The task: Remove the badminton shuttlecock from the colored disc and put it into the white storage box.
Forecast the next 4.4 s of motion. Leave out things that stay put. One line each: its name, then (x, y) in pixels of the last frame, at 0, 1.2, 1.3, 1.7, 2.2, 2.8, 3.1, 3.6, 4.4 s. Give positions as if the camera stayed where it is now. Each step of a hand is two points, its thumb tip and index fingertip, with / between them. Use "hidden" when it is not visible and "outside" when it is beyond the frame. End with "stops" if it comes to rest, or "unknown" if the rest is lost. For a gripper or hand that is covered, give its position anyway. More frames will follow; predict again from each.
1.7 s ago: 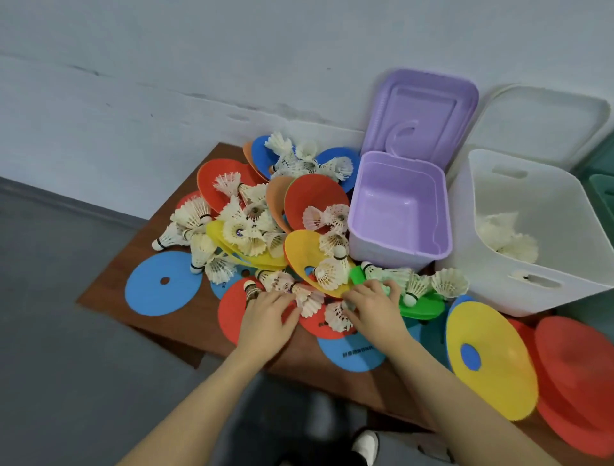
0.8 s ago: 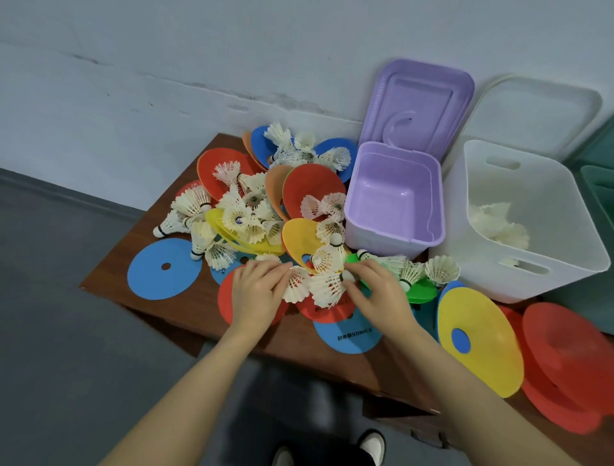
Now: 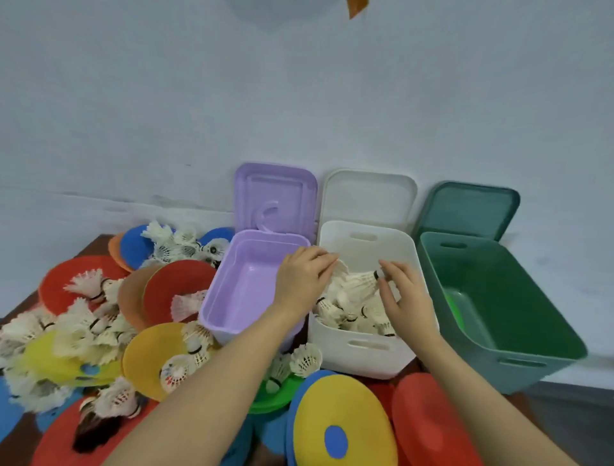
black shuttlecock: (95, 429) (95, 429) (95, 429) (103, 418) (87, 423) (288, 282) (342, 274) (326, 297) (326, 297)
white shuttlecock: (116, 399) (116, 399) (116, 399) (114, 392) (113, 400) (312, 282) (365, 270) hidden hidden
left hand: (333, 261)/(334, 260) (75, 401)/(84, 385) (65, 418)/(77, 404) (98, 428)/(97, 409) (63, 409)/(75, 398) (274, 264)/(277, 261) (338, 253)/(336, 247) (287, 292)/(284, 285) (173, 292)/(179, 278)
right hand: (381, 278)/(380, 262) (119, 397)/(122, 367) (106, 412)/(107, 371) (109, 405)/(112, 409) (114, 395)/(119, 393) (320, 279)/(319, 277) (373, 264)/(371, 257) (326, 299)/(321, 293) (194, 278)/(196, 272)

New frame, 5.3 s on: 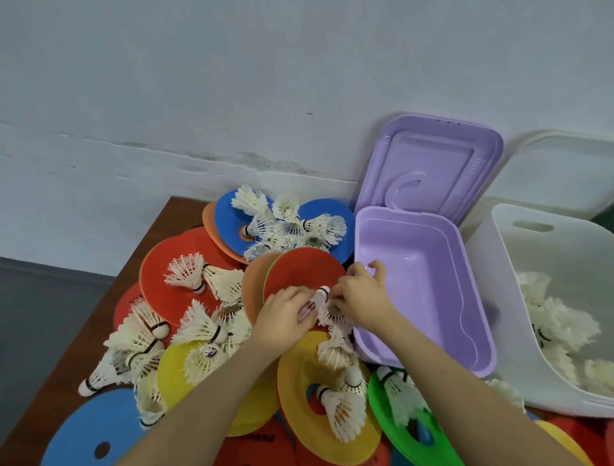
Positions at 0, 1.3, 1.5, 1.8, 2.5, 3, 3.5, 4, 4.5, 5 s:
white shuttlecock: hidden hidden hidden hidden (266, 227) (266, 227) (262, 228) (277, 207) (476, 226) hidden
white shuttlecock: (326, 228) (326, 228) (326, 228) (326, 228) (326, 228) (326, 228) (312, 228) (328, 214) (513, 231) hidden
left hand: (317, 306)/(318, 285) outside/(577, 232) (567, 264)/(537, 239) (451, 240)/(432, 221) (259, 227)/(259, 215) (264, 219)/(262, 203) (251, 223)/(254, 216) (268, 183)/(270, 175) (477, 197)/(482, 188) (569, 238)/(552, 228)
right hand: (332, 292)/(332, 298) outside (584, 257)/(578, 248) (484, 236)/(470, 226) (308, 220)/(313, 203) (312, 229)/(312, 216) (310, 226)/(310, 213) (328, 199)/(326, 201) (531, 220)/(527, 219) (588, 249)/(585, 241)

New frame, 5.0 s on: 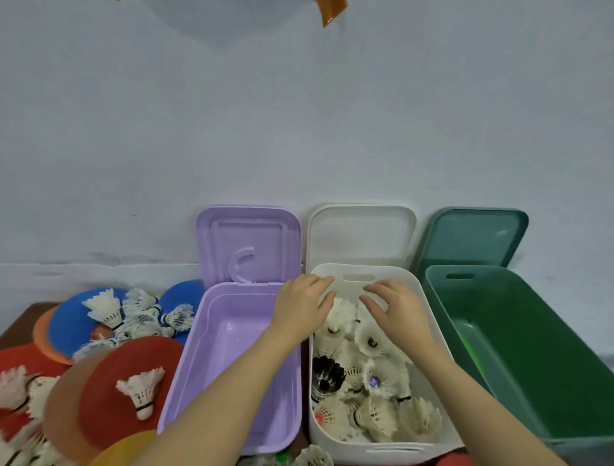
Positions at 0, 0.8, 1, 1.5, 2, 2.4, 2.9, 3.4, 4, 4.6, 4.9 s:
white shuttlecock: (105, 308) (105, 308) (105, 308) (108, 310) (79, 276) (147, 261) (322, 292) hidden hidden hidden hidden
white shuttlecock: (140, 304) (140, 304) (140, 304) (131, 310) (119, 296) (188, 292) (356, 310) hidden hidden hidden hidden
left hand: (332, 292)/(331, 284) (112, 292)/(120, 281) (81, 296)/(89, 285) (93, 297)/(98, 294) (66, 276)/(71, 275) (130, 262)/(139, 262) (321, 292)/(322, 292) (323, 298)/(320, 289) (160, 304)/(168, 296) (86, 320)/(96, 315) (101, 324)/(102, 312)
right hand: (362, 297)/(363, 290) (153, 280)/(158, 270) (126, 289)/(134, 281) (132, 301)/(139, 303) (128, 281)/(129, 284) (197, 273)/(200, 277) (367, 295)/(365, 292) (357, 290)/(356, 279) (199, 292)/(199, 284) (131, 312)/(138, 303) (144, 305)/(142, 309)

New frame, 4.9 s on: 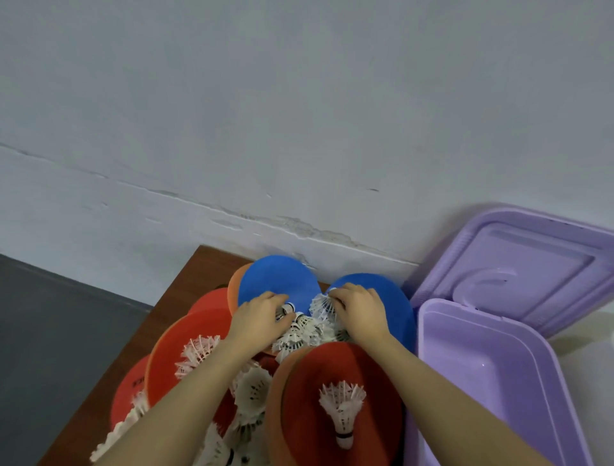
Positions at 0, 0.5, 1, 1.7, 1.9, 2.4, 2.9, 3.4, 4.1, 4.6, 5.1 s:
white shuttlecock: (283, 311) (298, 284) (581, 351) hidden hidden hidden hidden hidden hidden hidden hidden
white shuttlecock: (324, 307) (355, 299) outside outside hidden hidden hidden hidden hidden hidden hidden
white shuttlecock: hidden (318, 319) (318, 319) (318, 319) (318, 319) (318, 319) (318, 319) (322, 310) (335, 297) (573, 384) outside
white shuttlecock: hidden hidden hidden hidden hidden hidden (349, 336) (351, 322) (375, 324) outside outside
left hand: (295, 308)/(288, 288) (305, 291)/(304, 274) outside outside outside (477, 417)/(438, 364) (323, 314)/(318, 293) (333, 303)/(326, 295) (332, 283)/(333, 277) (582, 366)/(570, 354) outside
right hand: (336, 295)/(329, 297) (373, 284)/(368, 278) outside outside outside (513, 396)/(487, 367) (358, 318)/(349, 308) (365, 314)/(362, 318) (391, 305)/(383, 301) outside outside

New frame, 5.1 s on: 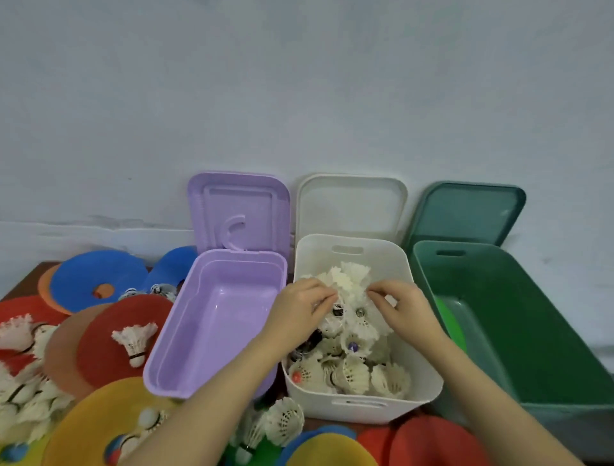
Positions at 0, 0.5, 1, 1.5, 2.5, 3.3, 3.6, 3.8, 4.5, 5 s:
white shuttlecock: (135, 342) (135, 342) (135, 342) (135, 342) (101, 276) (308, 262) (327, 241) hidden hidden hidden
white shuttlecock: (164, 291) (164, 291) (164, 291) (164, 291) (149, 265) (348, 261) (377, 261) hidden hidden hidden
left hand: (336, 294)/(336, 294) (308, 330)/(309, 318) (167, 312)/(176, 304) (127, 325)/(133, 319) (94, 284)/(106, 279) (309, 260)/(313, 257) (331, 254)/(332, 251) (334, 267)/(328, 256) (205, 256)/(209, 248) (52, 304)/(61, 297)
right hand: (370, 294)/(365, 294) (330, 320)/(322, 308) (205, 295)/(201, 290) (137, 280)/(144, 280) (141, 265)/(145, 253) (343, 267)/(349, 254) (375, 272)/(380, 261) (367, 264)/(370, 253) (234, 252)/(237, 246) (114, 282)/(126, 273)

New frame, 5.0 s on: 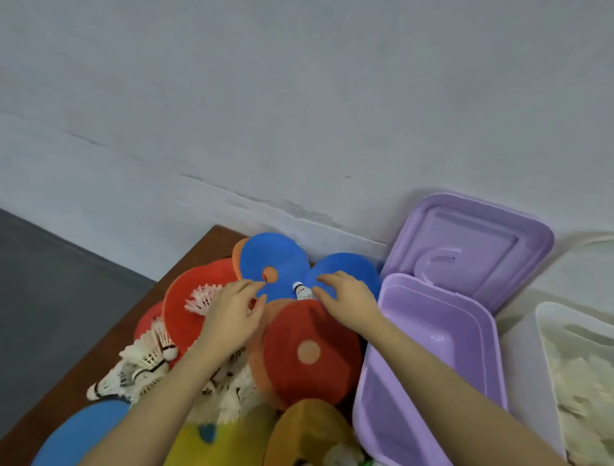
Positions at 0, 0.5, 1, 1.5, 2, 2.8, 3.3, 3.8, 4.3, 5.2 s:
white shuttlecock: (203, 300) (203, 300) (216, 295) (242, 266) (503, 324) hidden hidden hidden hidden hidden
white shuttlecock: (303, 292) (303, 292) (280, 291) (295, 269) (507, 327) hidden hidden hidden hidden hidden
white shuttlecock: (213, 377) (213, 377) (213, 377) (213, 377) (213, 377) (213, 377) (213, 377) (213, 377) (213, 377) (233, 307)
white shuttlecock: hidden (194, 403) (194, 403) (194, 403) (194, 403) (194, 403) (194, 403) (194, 403) (194, 403) (266, 357)
left hand: (264, 297)/(264, 286) (222, 302)/(221, 287) (219, 298)/(224, 288) (246, 267)/(251, 260) (532, 335)/(532, 322) outside/(607, 448) outside/(513, 418) (270, 434)/(271, 388) (176, 371)/(184, 345) (229, 303)/(234, 299)
right hand: (314, 287)/(317, 276) (290, 291)/(295, 286) (279, 284)/(283, 280) (305, 270)/(300, 264) (555, 348)/(549, 339) outside outside/(562, 439) (311, 443)/(303, 406) (195, 396)/(206, 371) (277, 339)/(274, 330)

